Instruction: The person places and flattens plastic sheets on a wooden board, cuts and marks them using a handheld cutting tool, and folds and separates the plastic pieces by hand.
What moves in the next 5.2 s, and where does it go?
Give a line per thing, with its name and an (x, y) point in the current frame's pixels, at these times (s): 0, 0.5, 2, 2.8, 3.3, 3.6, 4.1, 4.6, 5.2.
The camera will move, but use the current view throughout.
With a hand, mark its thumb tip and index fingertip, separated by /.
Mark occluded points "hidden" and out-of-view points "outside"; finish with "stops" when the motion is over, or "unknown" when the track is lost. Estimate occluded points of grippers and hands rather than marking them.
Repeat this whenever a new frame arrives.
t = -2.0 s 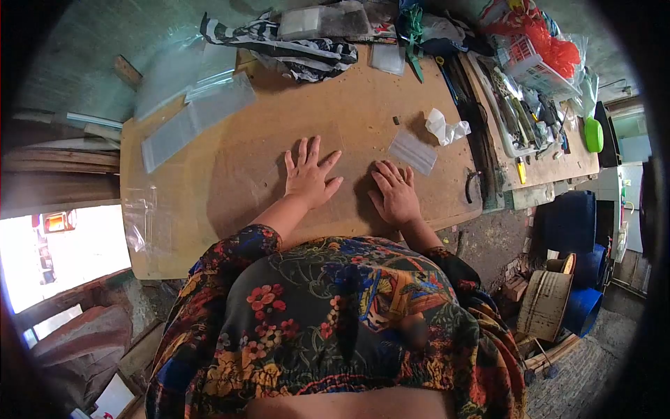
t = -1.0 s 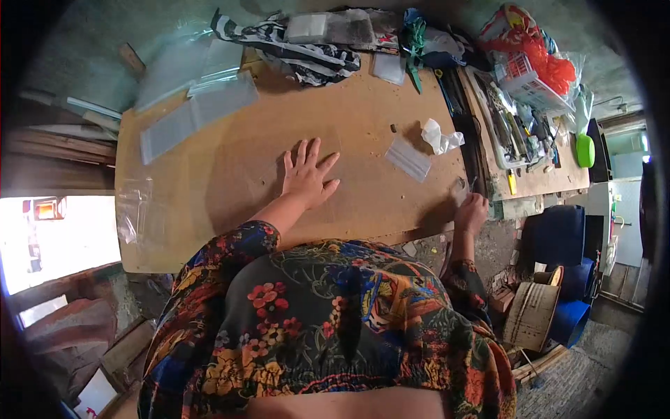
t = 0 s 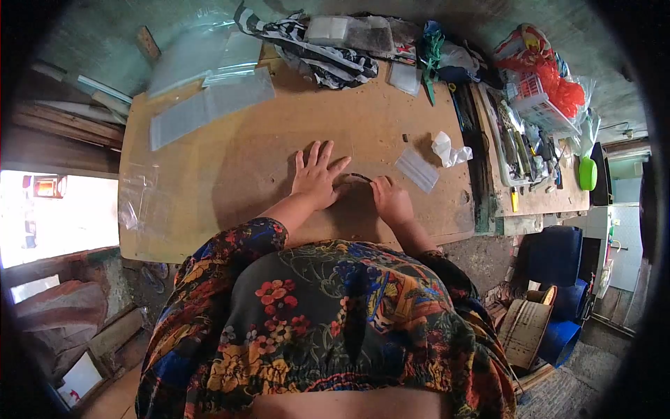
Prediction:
curved dark stick with glowing tip: (362, 177) (407, 178) (414, 185) (383, 171) (203, 186) (199, 184) (200, 184) (327, 153) (465, 204)
long clear plastic sheet: (312, 177) (311, 177) (246, 195) (238, 195) (233, 196) (235, 195) (234, 195) (233, 197) (259, 191)
left hand: (344, 185)/(346, 157) (344, 183)/(345, 154) (193, 198)/(194, 182) unknown
right hand: (373, 185)/(377, 184) (412, 188)/(409, 190) (416, 198)/(415, 195) (386, 186)/(385, 183) (223, 186)/(228, 182) (217, 185)/(225, 183) (216, 185)/(224, 183) (341, 170)/(338, 168) (462, 207)/(465, 209)

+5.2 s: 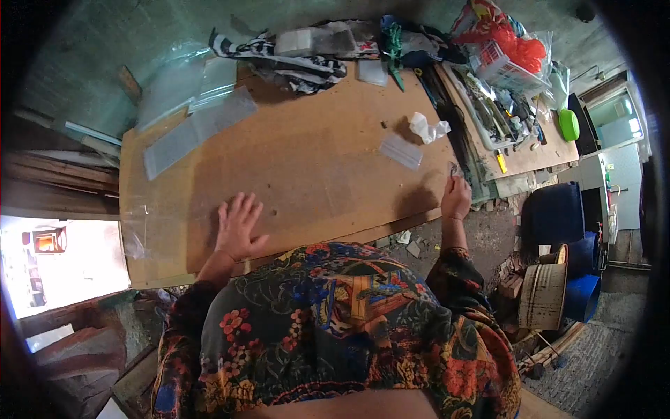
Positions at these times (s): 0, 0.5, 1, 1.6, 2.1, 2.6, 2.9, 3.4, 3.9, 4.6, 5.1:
stack of long plastic sheets: (199, 128) (199, 128) (199, 128) (199, 128) (204, 131) (218, 126) (247, 128) (266, 180) (236, 128) (214, 131) (214, 131)
long clear plastic sheet: (256, 199) (261, 197) (244, 215) (109, 211) (151, 204) (157, 207) (150, 200) (150, 200) hidden hidden hidden
long clear plastic sheet: hidden hidden hidden hidden hidden hidden hidden hidden (357, 105) (326, 136) (286, 184)
left hand: (260, 232)/(256, 203) (260, 209)/(259, 202) (299, 205)/(292, 199) (73, 244)/(71, 234) (157, 235)/(153, 224) (174, 236)/(164, 223) (173, 219)/(157, 207) (224, 183)/(236, 194) (177, 141)/(171, 149) (269, 136)/(271, 140) (230, 159)/(225, 153)
right hand: (451, 177)/(454, 178) (452, 177)/(456, 178) (332, 197)/(321, 175) (119, 153)/(118, 154) (176, 156)/(166, 141) (199, 145)/(193, 137) (238, 134)/(241, 138) (249, 186)/(251, 179) (420, 89)/(422, 98) (401, 101)/(401, 106) (352, 175)/(357, 178)

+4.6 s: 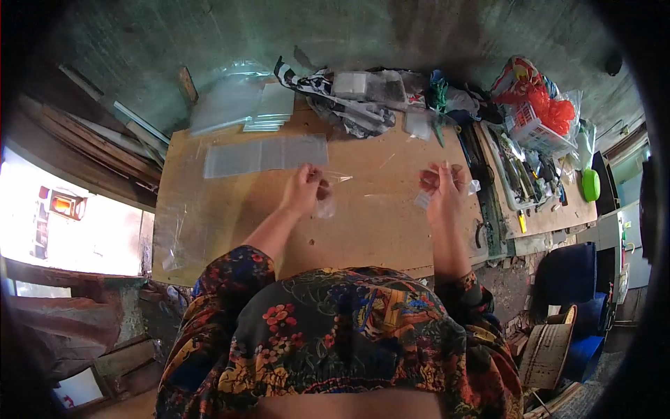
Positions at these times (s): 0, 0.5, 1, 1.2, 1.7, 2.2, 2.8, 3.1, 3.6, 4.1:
long clear plastic sheet: (377, 183) (328, 217) (322, 221) (315, 219) (337, 229) (333, 232) (318, 238) (310, 232) (315, 235) (315, 235)
small clear plastic pieces: (424, 200) (424, 200) (424, 200) (424, 200) (424, 200) (424, 200) (424, 200) (444, 208) (412, 204) (380, 208)
left hand: (323, 172)/(323, 175) (281, 184)/(278, 178) (321, 238)/(317, 218) (322, 242)/(314, 212) (304, 244)/(297, 214) (301, 248)/(298, 234) (294, 245)/(286, 214) (279, 239)/(264, 210) (339, 224)/(326, 197) (373, 208)/(372, 210)
right hand: (444, 162)/(443, 166) (388, 219)/(392, 223) (383, 225)/(380, 205) (362, 221)/(363, 219) (407, 206)/(410, 199) (393, 205)/(389, 206) (354, 234)/(354, 213) (410, 202)/(418, 189) (411, 202)/(409, 189) (390, 207)/(394, 208)

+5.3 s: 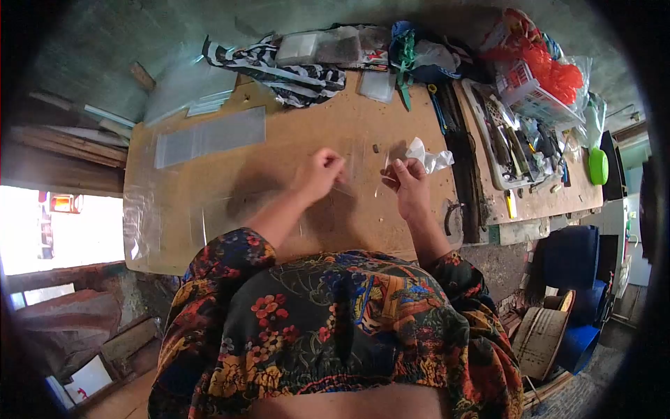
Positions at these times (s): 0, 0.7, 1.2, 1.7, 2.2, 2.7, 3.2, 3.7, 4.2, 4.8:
curved dark stick with glowing tip: (447, 219) (447, 219) (447, 219) (447, 219) (447, 219) (447, 219) (447, 219) (450, 217) (349, 187) (332, 182)
small clear plastic pieces: (364, 173) (311, 178) (318, 180) (319, 195) (329, 206) (328, 206) hidden hidden hidden hidden
left hand: (343, 161)/(340, 164) (302, 182)/(297, 167) (304, 175)/(301, 172) (299, 185)/(297, 175) (319, 193)/(319, 172) (319, 192)/(318, 170) (318, 193)/(315, 170) (318, 191)/(316, 168) (318, 193)/(316, 170) (315, 196)/(316, 169)
right hand: (395, 162)/(399, 167) (318, 178)/(321, 178) (336, 173)/(338, 162) (342, 192)/(338, 177) unknown

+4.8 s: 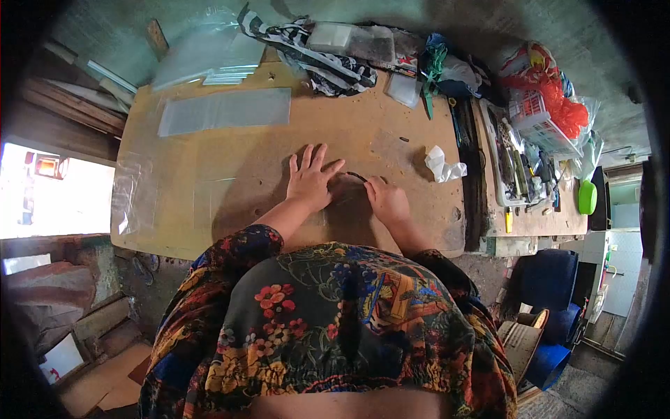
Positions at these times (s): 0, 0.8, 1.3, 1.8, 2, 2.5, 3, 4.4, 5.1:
curved dark stick with glowing tip: (357, 176) (384, 185) (358, 177) (417, 197) (421, 199) (426, 199) (425, 206) (346, 169) (198, 183)
long clear plastic sheet: (289, 201) (289, 203) (291, 201) (293, 198) (288, 202) (270, 200) (256, 199) hidden (267, 195)
right hand: (367, 185)/(372, 184) (390, 196)/(392, 195) (367, 186)/(370, 185) (418, 209)/(413, 211) (419, 211)/(417, 210) (423, 210)/(423, 208) (421, 216)/(422, 216) (349, 189)/(350, 185) (210, 188)/(219, 186)

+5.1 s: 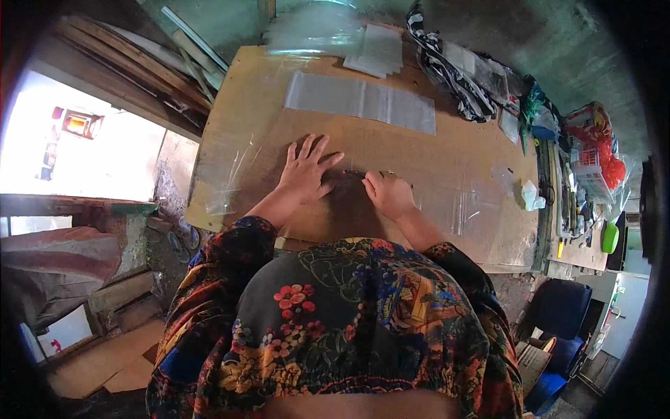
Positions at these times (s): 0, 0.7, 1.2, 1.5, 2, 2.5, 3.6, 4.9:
curved dark stick with glowing tip: (356, 173) (481, 192) (550, 260) (546, 247) (549, 254) stops
stack of long plastic sheets: (361, 101) (361, 101) (361, 101) (361, 101) (361, 101) (361, 101) (377, 100) (369, 87)
long clear plastic sheet: (387, 195) (383, 197) (383, 197) (388, 198) (396, 192) (373, 209) (254, 148) (248, 144)
left hand: (335, 180)/(339, 153) (331, 180)/(340, 153) (365, 207)/(370, 180) (400, 226)/(407, 213) (414, 195)/(413, 189) (344, 234)/(339, 226) (276, 184)/(265, 164) (303, 95)/(309, 94)
right hand: (365, 181)/(374, 181) (471, 203)/(468, 202) (541, 257)/(541, 256) (531, 247)/(532, 248) (531, 238)/(542, 234) (444, 202)/(441, 198) (341, 114)/(335, 102) (563, 169)/(561, 172)

